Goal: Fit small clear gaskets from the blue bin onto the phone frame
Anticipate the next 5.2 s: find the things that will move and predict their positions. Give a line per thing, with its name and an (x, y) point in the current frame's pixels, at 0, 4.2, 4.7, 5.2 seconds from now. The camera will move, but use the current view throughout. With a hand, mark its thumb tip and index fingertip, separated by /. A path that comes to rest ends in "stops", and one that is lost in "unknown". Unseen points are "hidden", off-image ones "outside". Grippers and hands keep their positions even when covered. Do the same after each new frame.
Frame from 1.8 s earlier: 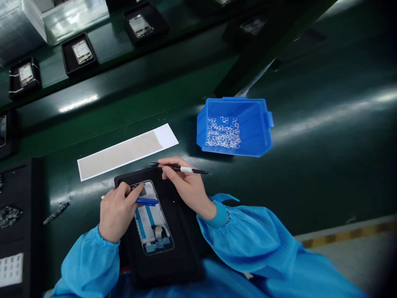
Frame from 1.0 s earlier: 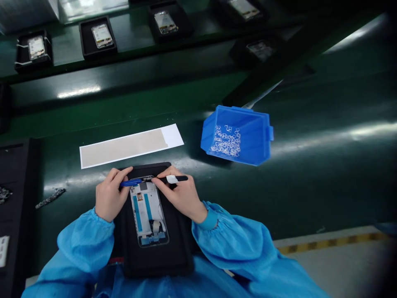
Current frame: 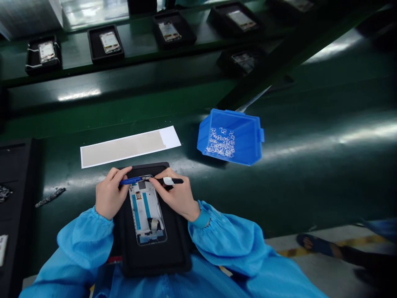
blue pen-shaped tool with cream tip: (131, 180) hidden (120, 130) (135, 248)
black tweezers with white pad: (167, 180) hidden hidden (176, 168)
black tray with yellow-tabbed phone frame: hidden hidden (148, 119) (153, 199)

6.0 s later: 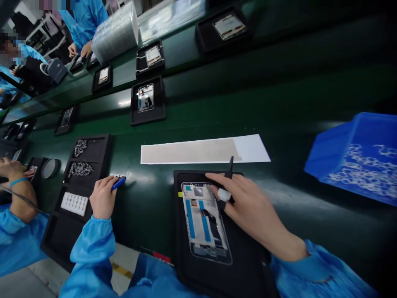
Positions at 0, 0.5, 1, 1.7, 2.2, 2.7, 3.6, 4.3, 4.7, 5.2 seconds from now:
blue pen-shaped tool with cream tip: (118, 184) (133, 182) (133, 185) (119, 194) (140, 204) (142, 206) (152, 229) (157, 184) (155, 192) (156, 207)
black tweezers with white pad: (226, 187) (172, 180) (150, 172) (183, 176) (209, 199) (218, 208) (222, 202) (317, 197) (269, 195) (250, 195)
tiny phone component: hidden hidden hidden (162, 186) (181, 197) (186, 199) (194, 198) (261, 192) (230, 193) (216, 193)
left hand: (115, 183)/(118, 178) (137, 179)/(138, 176) (139, 179)/(140, 177) (126, 184)/(132, 175) (159, 201)/(147, 197) (160, 202)/(155, 203) (172, 216)/(173, 221) (172, 185)/(161, 181) (174, 193)/(164, 190) (177, 203)/(175, 204)
right hand: (216, 186)/(204, 176) (168, 184)/(157, 174) (142, 178)/(141, 171) (163, 185)/(167, 172) (182, 196)/(187, 183) (188, 201)/(193, 191) (197, 199)/(198, 184) (264, 190)/(273, 174) (237, 192)/(241, 177) (220, 194)/(225, 177)

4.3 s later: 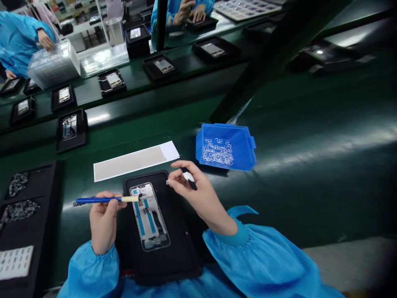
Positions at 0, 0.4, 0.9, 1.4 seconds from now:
blue pen-shaped tool with cream tip: (105, 199) (104, 208) (105, 221) (109, 199)
black tweezers with white pad: (188, 176) (171, 182) (164, 186) (156, 183)
tiny phone component: (168, 182) (153, 189) (147, 192) (138, 190)
left hand: (116, 196)/(110, 195) (120, 202)/(113, 203) (124, 210)/(121, 212) (109, 197)/(108, 195)
right hand: (168, 180)/(171, 168) (156, 187)/(157, 175) (149, 191)/(150, 178) (139, 190)/(142, 176)

